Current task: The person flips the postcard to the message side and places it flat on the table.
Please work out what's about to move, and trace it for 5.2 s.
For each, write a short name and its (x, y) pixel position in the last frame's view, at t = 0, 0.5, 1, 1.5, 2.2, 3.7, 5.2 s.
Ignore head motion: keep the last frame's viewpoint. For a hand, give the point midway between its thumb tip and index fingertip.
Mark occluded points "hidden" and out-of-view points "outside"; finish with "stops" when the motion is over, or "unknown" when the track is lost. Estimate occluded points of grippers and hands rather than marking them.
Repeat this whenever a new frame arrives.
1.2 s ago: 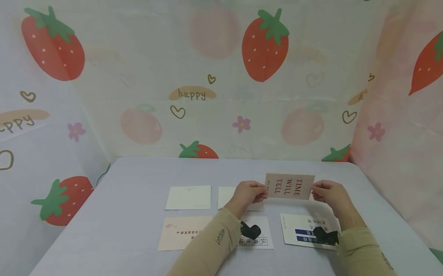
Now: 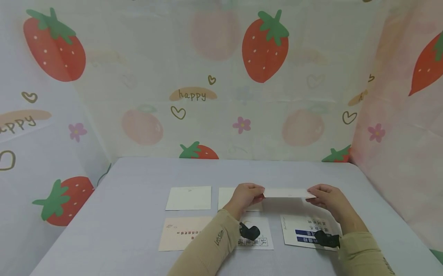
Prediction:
left hand: (259, 186) (258, 186) (256, 185) (258, 187) (260, 187) (262, 189) (264, 202)
right hand: (299, 186) (298, 188) (300, 188) (303, 188) (302, 191) (301, 193) (317, 200)

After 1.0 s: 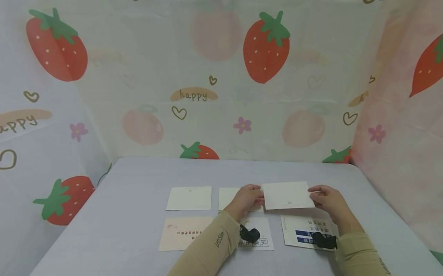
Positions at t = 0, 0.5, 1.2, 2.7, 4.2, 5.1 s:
left hand: (257, 186) (259, 187) (261, 188) (262, 190) (265, 203) (271, 213)
right hand: (300, 188) (303, 189) (302, 192) (302, 194) (318, 200) (323, 209)

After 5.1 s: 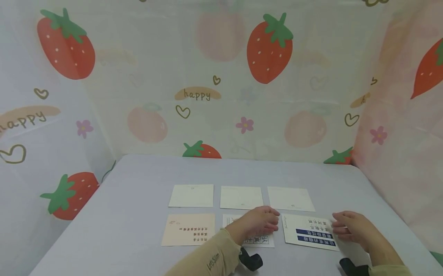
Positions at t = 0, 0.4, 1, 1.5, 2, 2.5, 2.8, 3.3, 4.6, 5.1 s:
white postcard with blue stripes: (309, 232) (309, 232) (308, 231) (308, 230) (307, 228) (308, 228) (307, 228) (306, 220) (307, 210) (307, 216)

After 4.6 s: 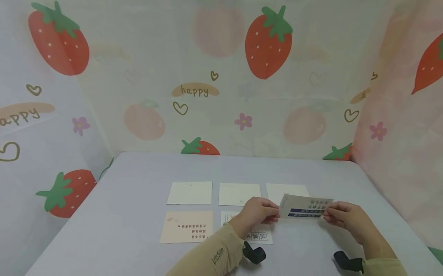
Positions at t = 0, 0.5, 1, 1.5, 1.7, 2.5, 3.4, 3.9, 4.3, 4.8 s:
white postcard with blue stripes: (305, 207) (306, 213) (305, 215) (303, 215) (302, 214) (305, 217) (306, 224) stops
left hand: (274, 206) (272, 205) (272, 206) (270, 204) (269, 203) (272, 209) (271, 209) (271, 209) (268, 208) (256, 206)
right hand: (314, 204) (315, 206) (314, 208) (314, 210) (314, 208) (317, 210) (318, 216) (320, 215) (317, 212) (304, 204)

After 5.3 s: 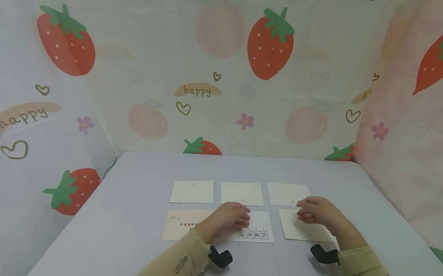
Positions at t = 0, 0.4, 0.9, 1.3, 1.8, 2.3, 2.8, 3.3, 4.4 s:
left hand: (244, 207) (233, 206) (224, 205) (220, 205) (220, 203) stops
right hand: (289, 201) (278, 201) (270, 204) (269, 204) (267, 205) stops

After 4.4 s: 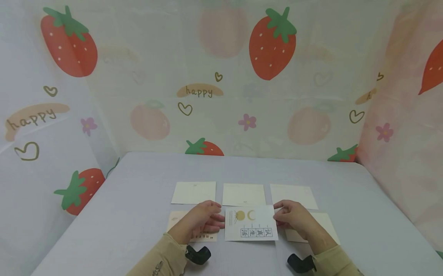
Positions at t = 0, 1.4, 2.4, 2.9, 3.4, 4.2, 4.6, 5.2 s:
white postcard with gold sun and moon: (251, 222) (250, 215) (250, 212) (248, 214) (249, 215) (251, 218) (249, 221) (249, 224)
left hand: (219, 203) (224, 213) (222, 207) stops

